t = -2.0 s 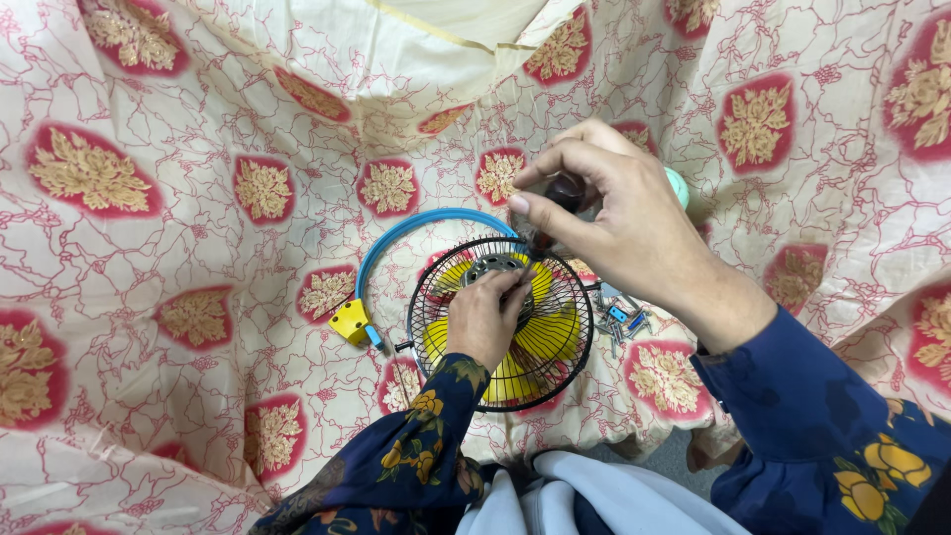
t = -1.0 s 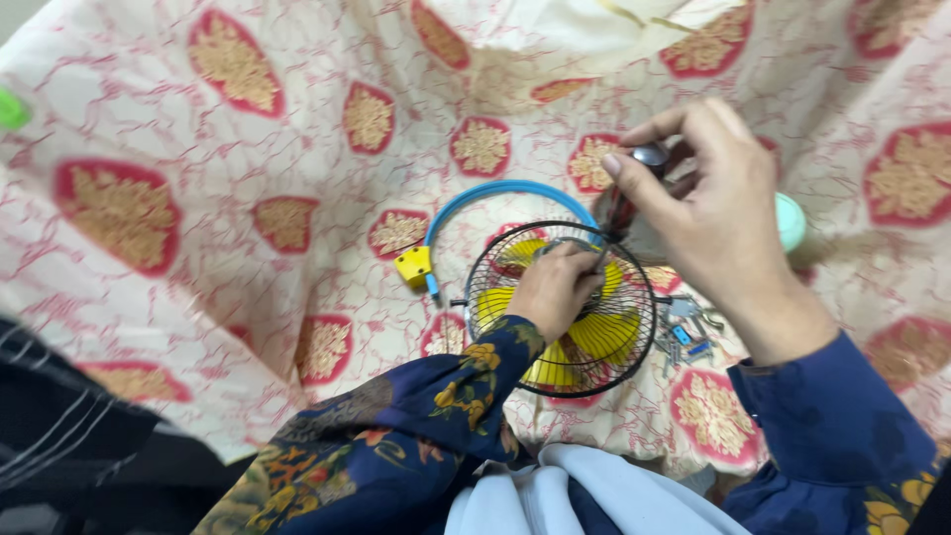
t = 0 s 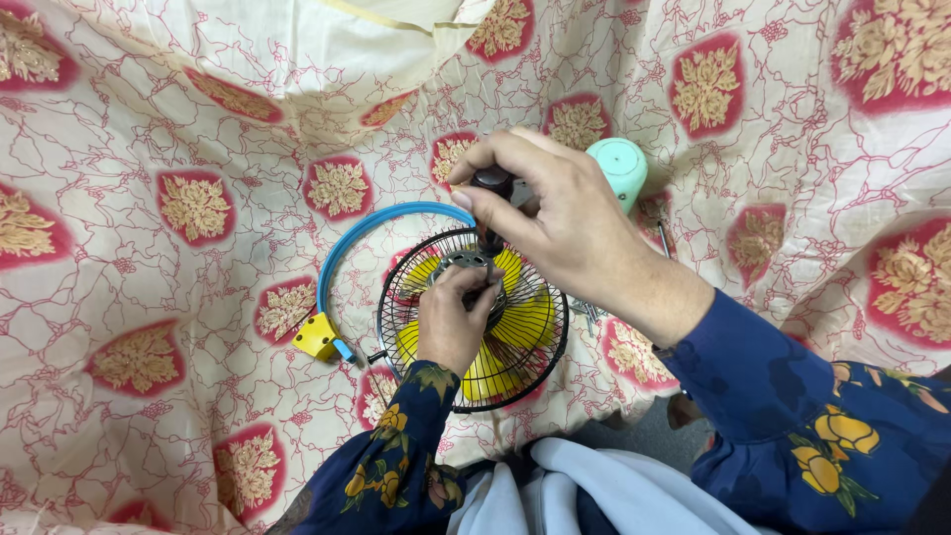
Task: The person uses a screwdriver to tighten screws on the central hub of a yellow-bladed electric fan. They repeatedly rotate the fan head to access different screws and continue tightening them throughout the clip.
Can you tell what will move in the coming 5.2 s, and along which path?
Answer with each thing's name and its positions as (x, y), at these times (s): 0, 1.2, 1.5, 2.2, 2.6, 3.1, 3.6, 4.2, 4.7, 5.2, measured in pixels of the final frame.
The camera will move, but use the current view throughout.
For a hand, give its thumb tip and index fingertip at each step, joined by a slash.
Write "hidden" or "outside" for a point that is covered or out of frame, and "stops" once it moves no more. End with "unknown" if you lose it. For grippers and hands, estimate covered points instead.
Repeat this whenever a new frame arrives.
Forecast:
red and black screwdriver: (490, 230) (489, 222) (497, 219) (499, 216) (490, 217) (478, 222) (474, 218) (475, 225) (484, 231) (475, 226)
right hand: (465, 198)/(468, 172) (502, 183)/(456, 142) (487, 178)/(475, 162) (475, 167)/(475, 157) (475, 178)/(467, 159) (466, 182)/(444, 164) (468, 173)/(448, 160) (465, 191)/(450, 175) (470, 205)/(453, 150) (469, 193)/(432, 156)

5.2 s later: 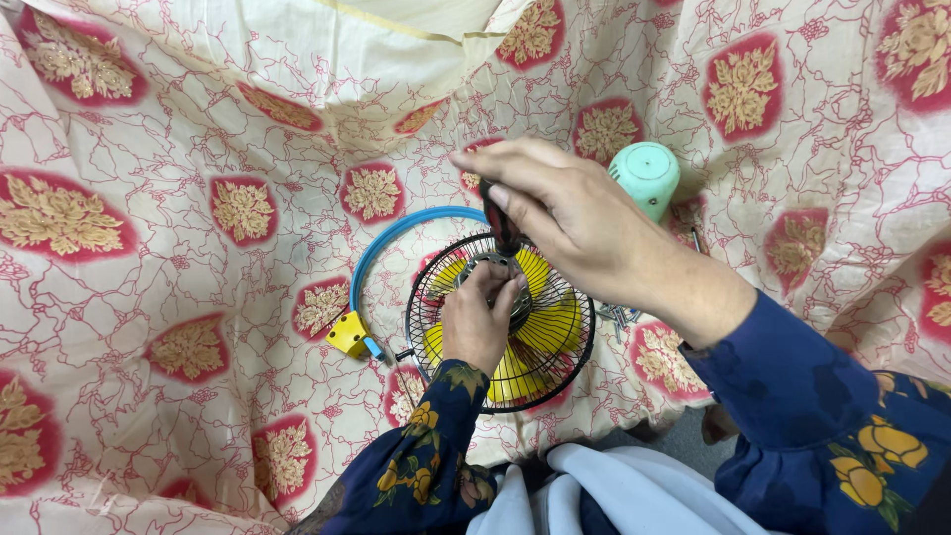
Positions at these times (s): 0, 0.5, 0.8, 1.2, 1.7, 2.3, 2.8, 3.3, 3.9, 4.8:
right hand: (499, 195)/(463, 159) (518, 190)/(487, 149) (499, 193)/(510, 157) (507, 183)/(487, 146) (515, 196)/(499, 162) (502, 181)/(492, 156) (494, 193)/(468, 163) (503, 190)/(472, 161) (497, 196)/(478, 158) (484, 192)/(496, 160)

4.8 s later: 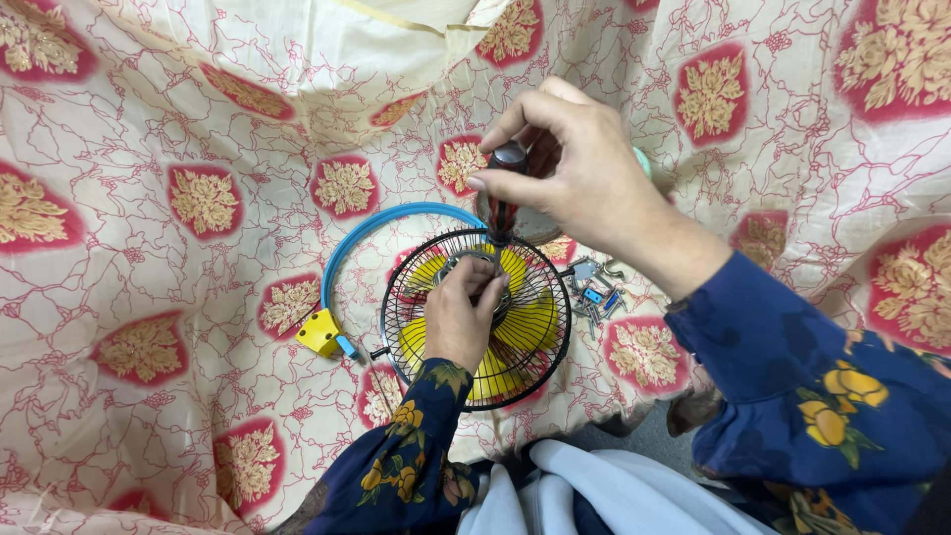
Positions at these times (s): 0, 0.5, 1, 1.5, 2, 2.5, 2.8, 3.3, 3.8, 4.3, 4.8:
red and black screwdriver: (501, 215) (503, 202) (521, 216) (518, 216) (519, 207) (513, 210) (510, 211) (523, 206) (554, 206) (573, 218) (580, 219)
yellow-bladed fan head with black cage: (475, 318) (476, 319) (478, 318) (479, 318) (483, 318) (480, 318) (478, 317) (482, 320) (492, 317) stops
left hand: (502, 278)/(490, 276) (503, 277)/(494, 275) (502, 278)/(498, 268) (504, 278)/(500, 268) (507, 281)/(500, 269) (506, 281)/(500, 270) (504, 283)/(497, 269) (508, 290)/(496, 268) (515, 289)/(504, 265) (516, 294)/(500, 246) (516, 294)/(509, 259)
right hand: (479, 180)/(492, 148) (507, 158)/(485, 131) (517, 176)/(488, 138) (507, 189)/(492, 141) (529, 161)/(494, 110) (489, 170)/(500, 151) (502, 171)/(466, 130) (493, 221)/(495, 158) (534, 220)/(524, 169) (565, 209)/(559, 155) (569, 212)/(563, 159)

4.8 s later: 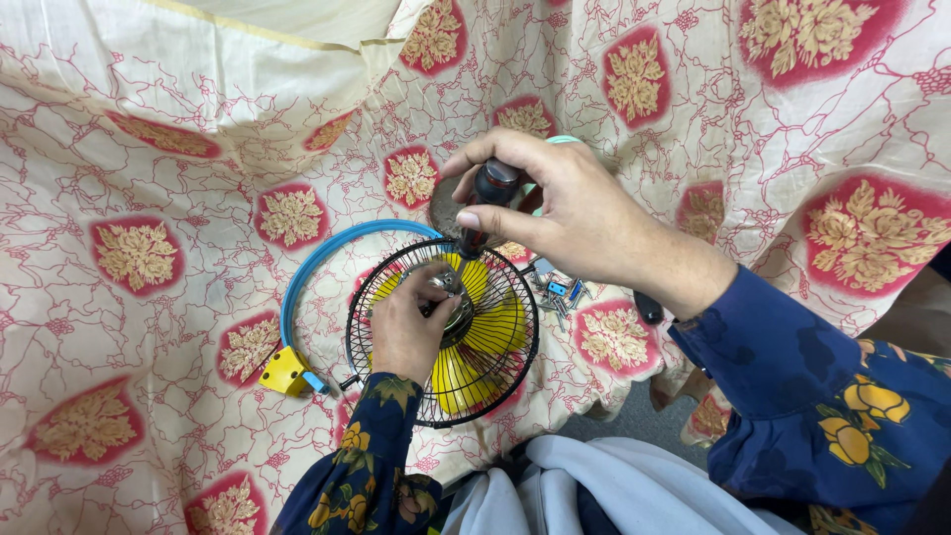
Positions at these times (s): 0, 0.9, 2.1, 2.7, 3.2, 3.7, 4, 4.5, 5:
red and black screwdriver: (478, 223) (429, 225) (432, 219) (429, 228) (431, 224) (433, 222) (436, 219) (431, 216) (424, 219)
left hand: (457, 302)/(445, 269) (451, 296)/(438, 290) stops
right hand: (466, 218)/(451, 167) (402, 210)/(394, 161) (405, 209)/(395, 165) (393, 215)/(387, 178) (396, 207)/(392, 170) (401, 204)/(395, 169) (404, 202)/(402, 164) (407, 180)/(406, 163) (412, 178)/(379, 161)

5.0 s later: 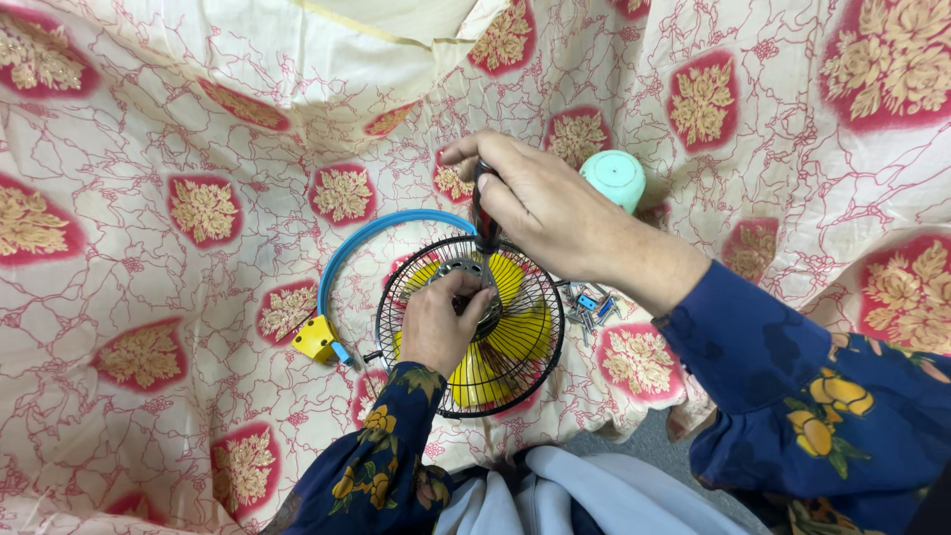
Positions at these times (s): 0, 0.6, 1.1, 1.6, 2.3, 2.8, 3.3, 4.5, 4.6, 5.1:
right hand: (482, 178)/(453, 156) (451, 183)/(464, 168) (453, 192)/(446, 166) (442, 201)/(447, 175) (467, 186)/(516, 166) (469, 179)/(439, 145) (440, 172)/(497, 145) (436, 172)/(466, 152) (458, 165)/(446, 148) (458, 177)/(454, 147)

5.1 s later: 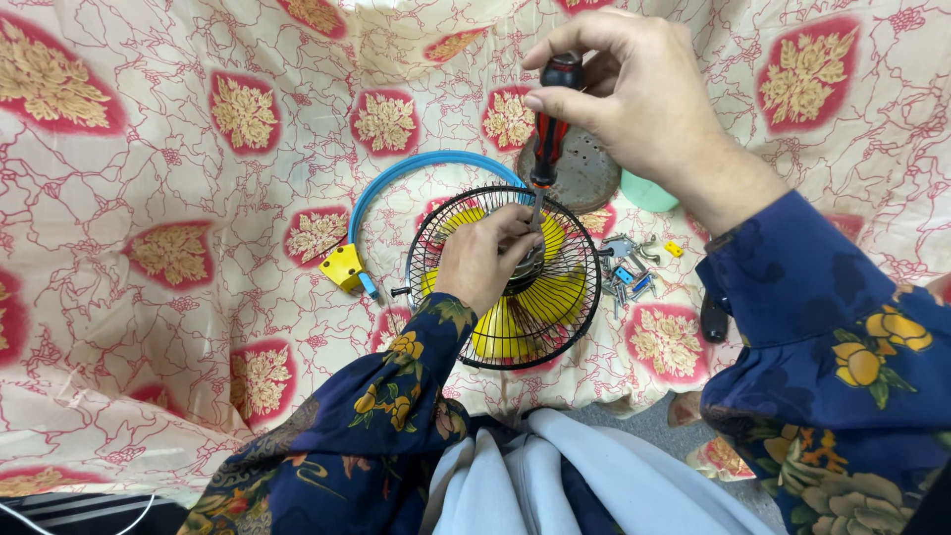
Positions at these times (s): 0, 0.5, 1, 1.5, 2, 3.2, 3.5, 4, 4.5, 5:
red and black screwdriver: (548, 146) (628, 156) (638, 194) (609, 173) (592, 163) (548, 151) (553, 156) (559, 140) (561, 142) (548, 142)
left hand: (540, 238)/(534, 219) (528, 263)/(522, 239) (525, 261)/(520, 244) (527, 264)/(522, 236) (524, 253)/(517, 235) (530, 239)/(522, 233) (529, 238)/(524, 224) stops
right hand: (534, 99)/(537, 62) (651, 87)/(671, 103) (685, 173)/(677, 186) (616, 135)/(657, 126) (583, 119)/(626, 99) (546, 116)/(548, 84) (529, 105)/(560, 88) (561, 86)/(562, 64) (545, 79)/(565, 64) (535, 95)/(553, 65)

